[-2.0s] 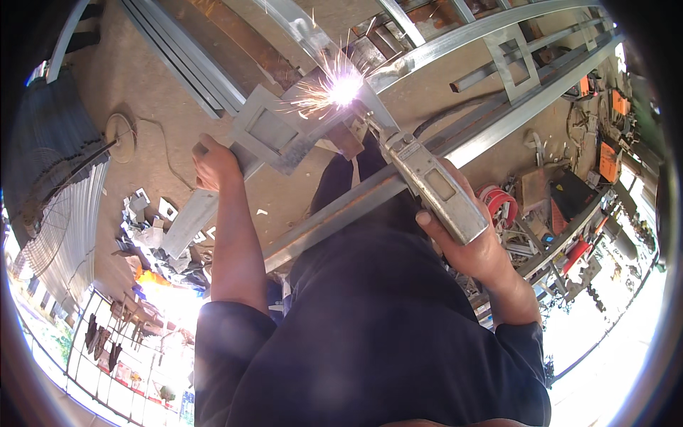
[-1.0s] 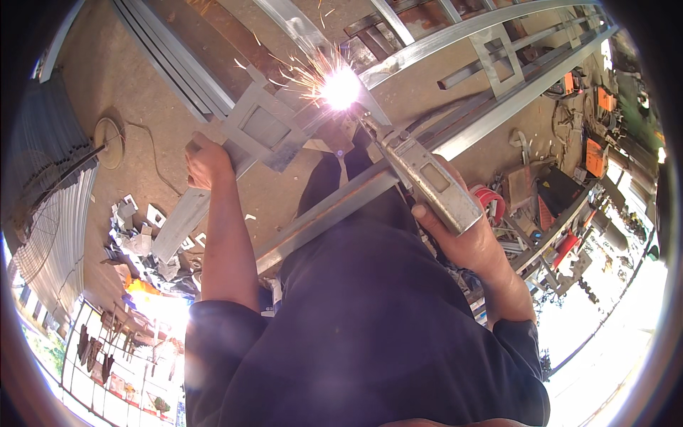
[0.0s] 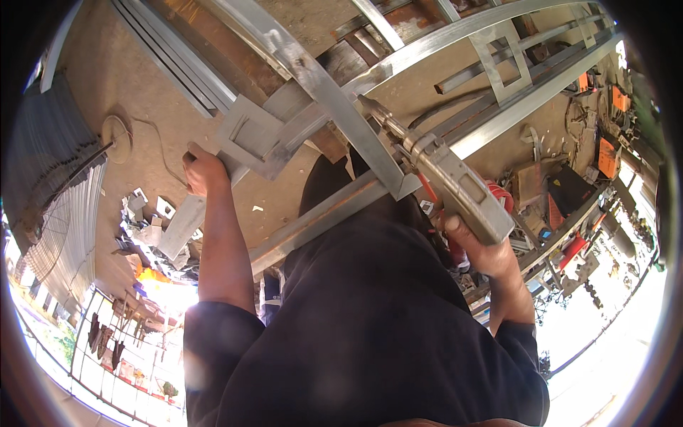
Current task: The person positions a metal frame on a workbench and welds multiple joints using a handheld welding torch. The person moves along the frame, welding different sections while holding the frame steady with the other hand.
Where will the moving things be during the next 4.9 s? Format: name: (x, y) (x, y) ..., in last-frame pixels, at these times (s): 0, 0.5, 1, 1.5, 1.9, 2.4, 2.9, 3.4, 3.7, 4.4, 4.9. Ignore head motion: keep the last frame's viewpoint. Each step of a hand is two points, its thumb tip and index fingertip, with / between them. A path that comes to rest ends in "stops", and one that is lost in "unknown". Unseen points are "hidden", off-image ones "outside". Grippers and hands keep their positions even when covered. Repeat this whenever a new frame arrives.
handheld laser welding torch: (454, 184) (453, 149) (453, 147) (454, 149) (457, 153) (457, 159) (483, 217) (417, 272) (404, 276) (394, 276) (392, 275)
left hand: (190, 143)/(192, 151) (189, 145)/(189, 154) (191, 142)/(189, 153) (189, 144)/(190, 154) (189, 143)/(190, 153) (189, 143)/(189, 153) (187, 143)/(188, 152) (200, 136)/(199, 134) stops
right hand: (441, 226)/(449, 176) (454, 182)/(443, 161) (453, 178)/(443, 160) (453, 180)/(444, 162) (455, 182)/(445, 168) (455, 191)/(445, 172) (475, 254)/(467, 231) (393, 288)/(428, 259) (380, 290)/(416, 262) (366, 285)/(408, 261) (365, 287)/(404, 262)

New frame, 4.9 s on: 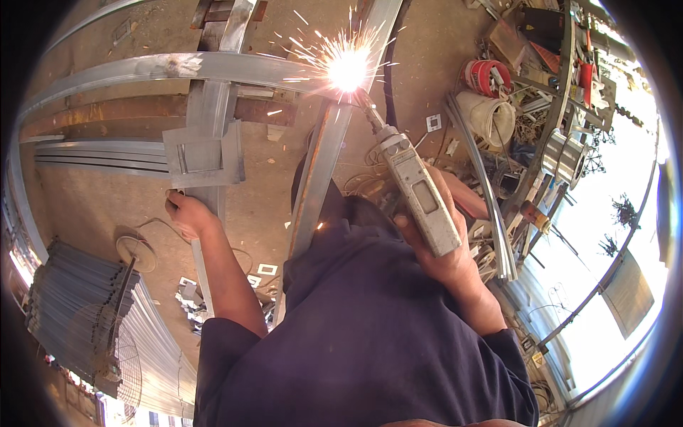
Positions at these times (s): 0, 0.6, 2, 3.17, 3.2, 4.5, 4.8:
handheld laser welding torch: (416, 190) (417, 195) (422, 206) (440, 215) (443, 213) (454, 183) (454, 181)
right hand: (395, 223)/(419, 167) (396, 225)/(422, 170) (400, 238)/(422, 185) (416, 246)/(435, 197) (419, 247)/(438, 198) (440, 219)/(445, 160) (443, 217)/(446, 168)

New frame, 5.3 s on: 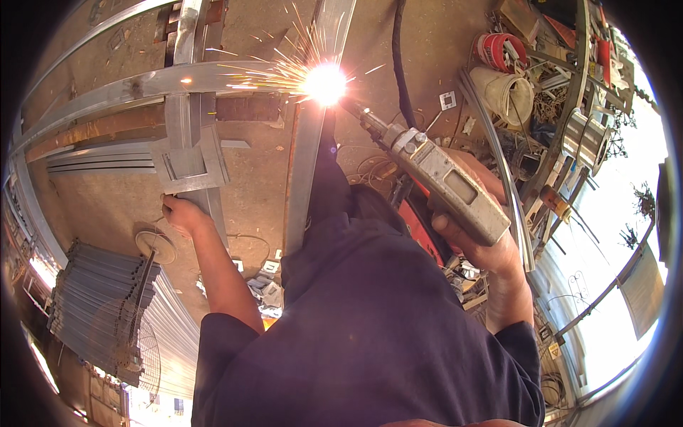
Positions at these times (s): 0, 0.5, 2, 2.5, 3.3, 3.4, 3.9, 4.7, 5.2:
handheld laser welding torch: (448, 184) (437, 199) hidden (410, 211) (413, 217) (414, 217) (423, 213) (403, 204) (403, 204)
right hand: (429, 226)/(436, 168) (417, 241)/(426, 175) unknown

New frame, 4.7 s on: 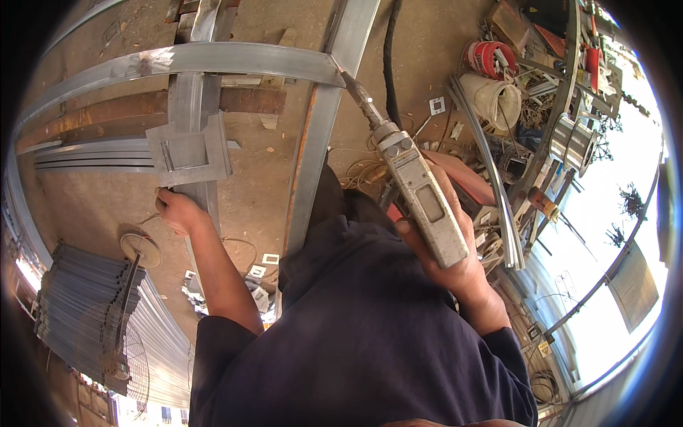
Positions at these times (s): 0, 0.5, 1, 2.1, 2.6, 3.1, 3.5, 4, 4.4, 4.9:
handheld laser welding torch: (418, 194) (418, 194) (424, 199) outside outside hidden hidden hidden hidden hidden
black torch cable with red tape: (388, 66) (388, 66) (388, 66) (492, 81) (493, 35) hidden hidden hidden hidden hidden
left hand: (158, 190)/(160, 193) (158, 189)/(161, 191) (158, 188)/(161, 192) (512, 92)/(494, 76) (518, 45)/(501, 40) unknown
right hand: (397, 227)/(423, 163) (396, 225)/(421, 162) (401, 231)/(425, 168) outside outside unknown

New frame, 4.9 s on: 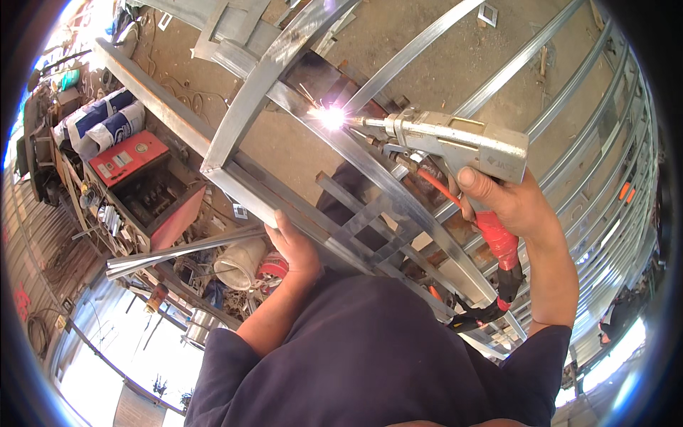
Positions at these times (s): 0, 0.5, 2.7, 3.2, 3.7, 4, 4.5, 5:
handheld laser welding torch: (457, 145) (453, 146) hidden hidden hidden hidden outside outside
black torch cable with red tape: (493, 310) (489, 312) hidden (371, 425) outside outside (337, 353) (345, 328)
left hand: (276, 212)/(280, 205) (276, 213)/(281, 205) (384, 405)/(398, 382) outside unknown

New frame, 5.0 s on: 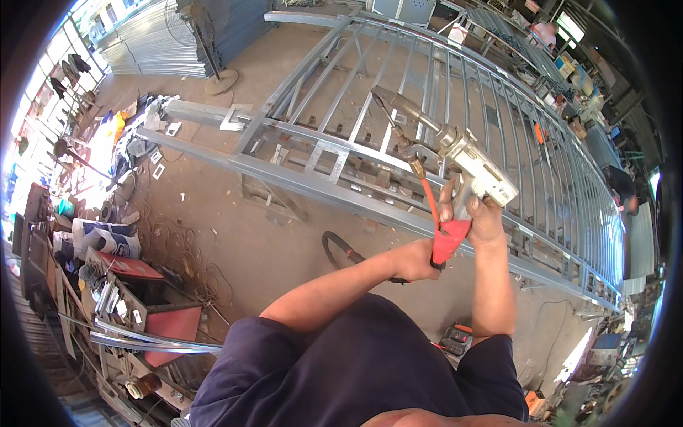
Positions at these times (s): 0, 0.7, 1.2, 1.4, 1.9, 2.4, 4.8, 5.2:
handheld laser welding torch: (470, 169) (425, 210) (449, 226) (451, 208) (355, 180) (240, 50) (123, 77) (352, 138)
black torch cable with red tape: (347, 252) (406, 222) (396, 246) (423, 210) (426, 239) (359, 269) (325, 262) (404, 291)
left hand: (435, 278)/(443, 261) (380, 268)/(379, 254) (358, 232)/(361, 226) (382, 250)/(400, 239) (356, 217)/(367, 198) outside (115, 81)/(141, 55) (393, 230)/(388, 209)
right hand: (473, 201)/(450, 168) (416, 223)/(422, 199) (433, 231)/(441, 229) (429, 219)/(439, 205) (366, 238)/(397, 197) (287, 236)/(280, 206) (350, 370)/(360, 363) (411, 263)/(439, 228)

